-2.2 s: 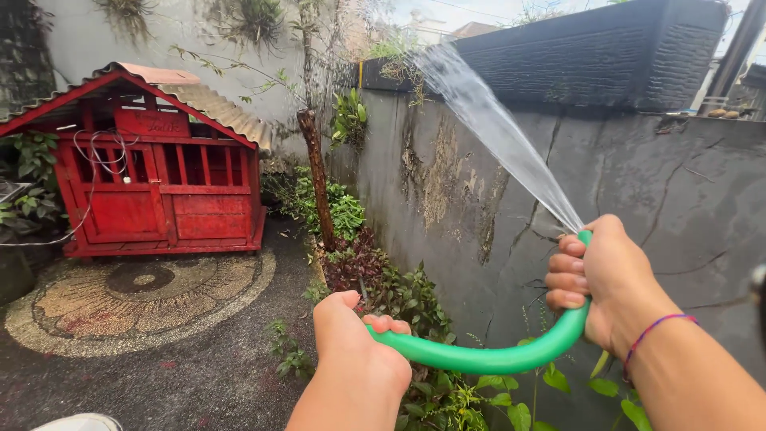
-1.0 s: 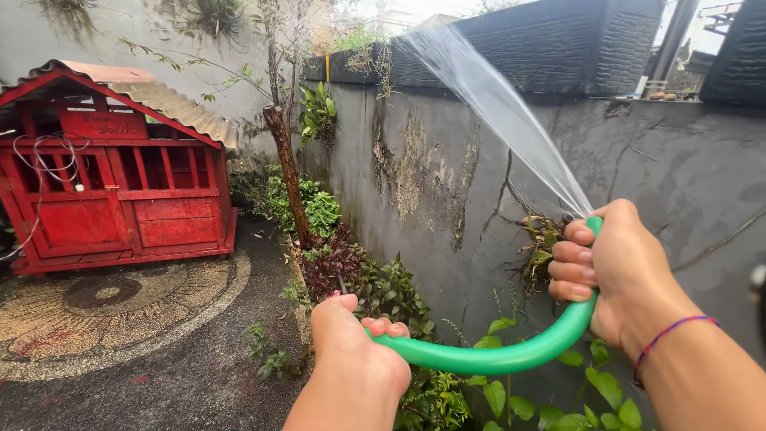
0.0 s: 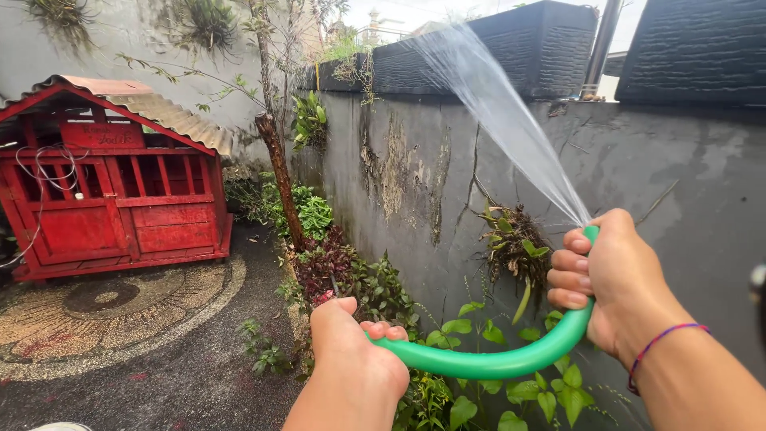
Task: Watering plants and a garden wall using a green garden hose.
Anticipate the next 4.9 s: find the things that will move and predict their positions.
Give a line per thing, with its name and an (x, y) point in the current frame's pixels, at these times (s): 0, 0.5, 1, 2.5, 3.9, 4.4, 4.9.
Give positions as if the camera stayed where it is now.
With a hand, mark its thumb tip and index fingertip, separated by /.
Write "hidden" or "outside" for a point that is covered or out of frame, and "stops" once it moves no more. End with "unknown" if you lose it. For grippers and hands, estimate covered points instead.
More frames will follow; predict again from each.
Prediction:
green garden hose: (493, 366) (520, 388) (514, 396) outside hidden outside outside
left hand: (350, 304)/(354, 322) (363, 315)/(367, 335) (357, 317)/(361, 339) outside outside outside outside
right hand: (590, 224)/(593, 246) (623, 238)/(625, 263) (614, 248)/(618, 269) outside unknown

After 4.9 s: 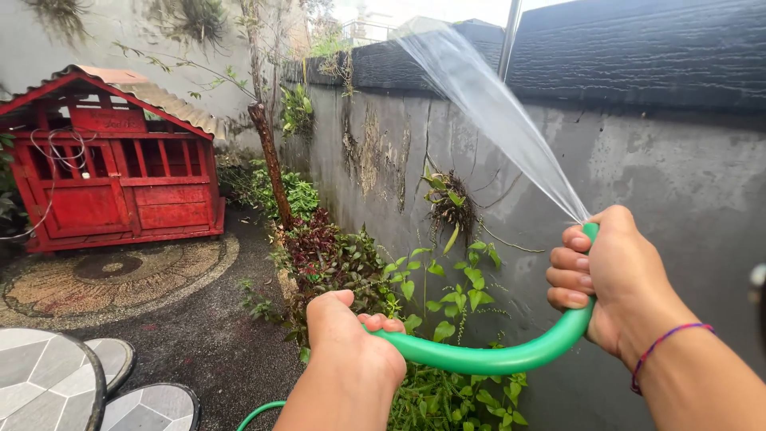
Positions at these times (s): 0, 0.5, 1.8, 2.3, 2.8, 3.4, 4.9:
green garden hose: (497, 362) (486, 350) (493, 357) (500, 359) (502, 359) (498, 360) (486, 370)
right hand: (589, 222)/(590, 245) (575, 218)/(576, 239) (587, 226)/(586, 248) (596, 232)/(597, 252) (599, 231)/(601, 253) (589, 236)/(590, 257) (570, 242)/(571, 262)

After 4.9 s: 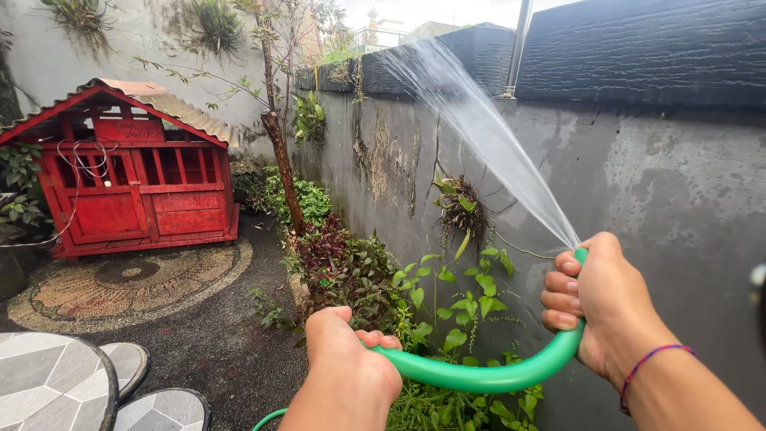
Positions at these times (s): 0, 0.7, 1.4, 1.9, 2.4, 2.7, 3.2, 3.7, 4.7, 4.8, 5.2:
green garden hose: (493, 380) (494, 373) (493, 380) (515, 388) (551, 418) outside outside outside hidden hidden hidden
left hand: (343, 312)/(347, 331) (339, 306)/(344, 327) (336, 309)/(341, 329) (348, 310)/(352, 332) (371, 324)/(373, 345) (372, 332)/(374, 352) (368, 382)/(369, 404) outside outside outside unknown
right hand: (579, 247)/(580, 268) (586, 237)/(588, 259) (579, 249)/(580, 270) (615, 253)/(620, 275) (666, 272)/(674, 300) (685, 280)/(694, 309) (723, 335)/(738, 373) outside unknown

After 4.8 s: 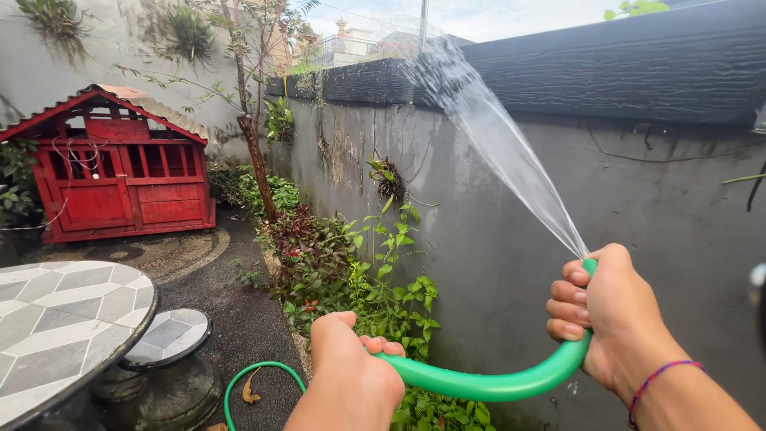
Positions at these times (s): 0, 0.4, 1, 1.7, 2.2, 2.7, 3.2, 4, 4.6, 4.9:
green garden hose: (497, 388) (561, 429) (546, 428) (527, 430) outside outside outside outside outside outside
left hand: (349, 318)/(350, 335) (376, 348)/(379, 371) (361, 332)/(361, 355) (350, 336)/(351, 357) (354, 336)/(357, 357) (359, 339)/(359, 359) (370, 344)/(371, 365) (385, 351)/(387, 371) (385, 356)/(387, 375) (386, 358)/(387, 376)
right hand: (587, 264)/(592, 283) (659, 282)/(671, 308) (655, 276)/(665, 302) (642, 281)/(650, 307) (647, 286)/(653, 312) (650, 290)/(657, 317) (661, 304)/(670, 330) (683, 329)/(691, 353) (680, 344)/(685, 365) (672, 349)/(681, 369)

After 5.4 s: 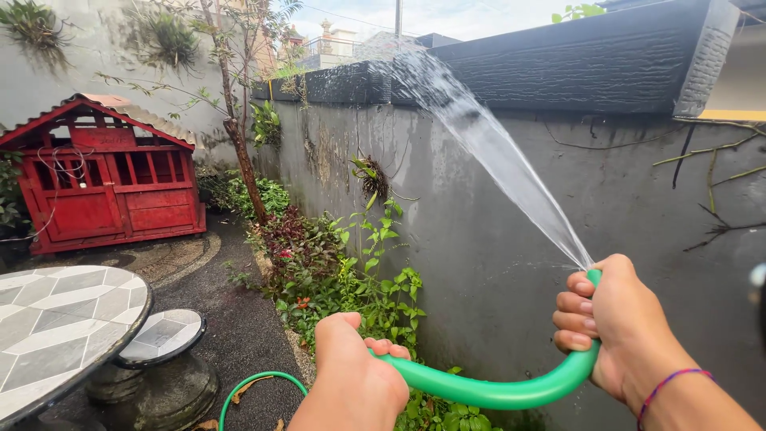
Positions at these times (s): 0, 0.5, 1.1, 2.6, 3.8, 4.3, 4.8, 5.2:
green garden hose: (503, 396) (506, 397) (502, 396) outside outside outside outside outside
left hand: (354, 320)/(356, 337) (355, 321)/(358, 339) (353, 324)/(357, 342) (369, 338)/(371, 357) (368, 344)/(369, 360) (368, 351)/(373, 371) (362, 358)/(365, 378) (352, 352)/(353, 366)
right hand: (591, 271)/(594, 290) (594, 280)/(600, 293) (590, 278)/(596, 291) (586, 350)/(592, 360) (574, 367)/(577, 374) (564, 377)/(569, 389) (550, 353)/(556, 368) (567, 313)/(570, 328)

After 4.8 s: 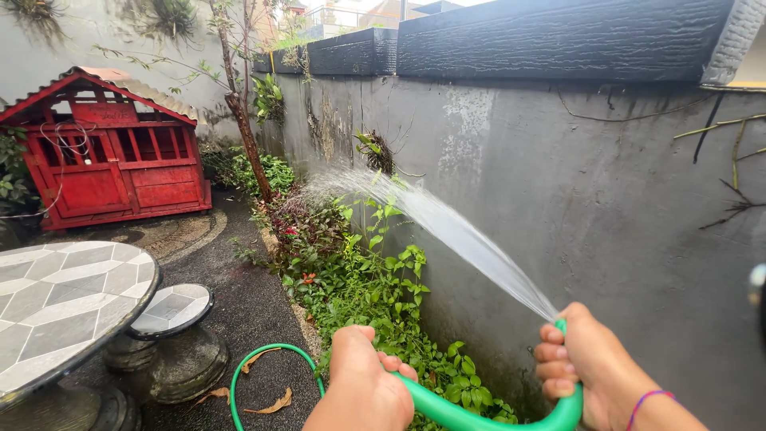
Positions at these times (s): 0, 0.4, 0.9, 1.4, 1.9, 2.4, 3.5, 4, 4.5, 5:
green garden hose: (491, 426) (497, 411) (495, 424) (494, 420) (494, 421) (493, 410) outside outside outside outside
left hand: (366, 331)/(369, 351) (356, 326)/(357, 339) (357, 331)/(358, 347) (356, 333)/(357, 347) (356, 334)/(355, 348) (354, 334)/(353, 346) (344, 360)/(343, 372) (354, 380)/(355, 393) outside outside
right hand: (554, 327)/(559, 341) (573, 287)/(575, 301) (552, 307)/(556, 321) (563, 297)/(568, 312) (562, 294)/(566, 312) (573, 269)/(578, 289) (576, 326)/(578, 345) (615, 338)/(621, 363) outside outside

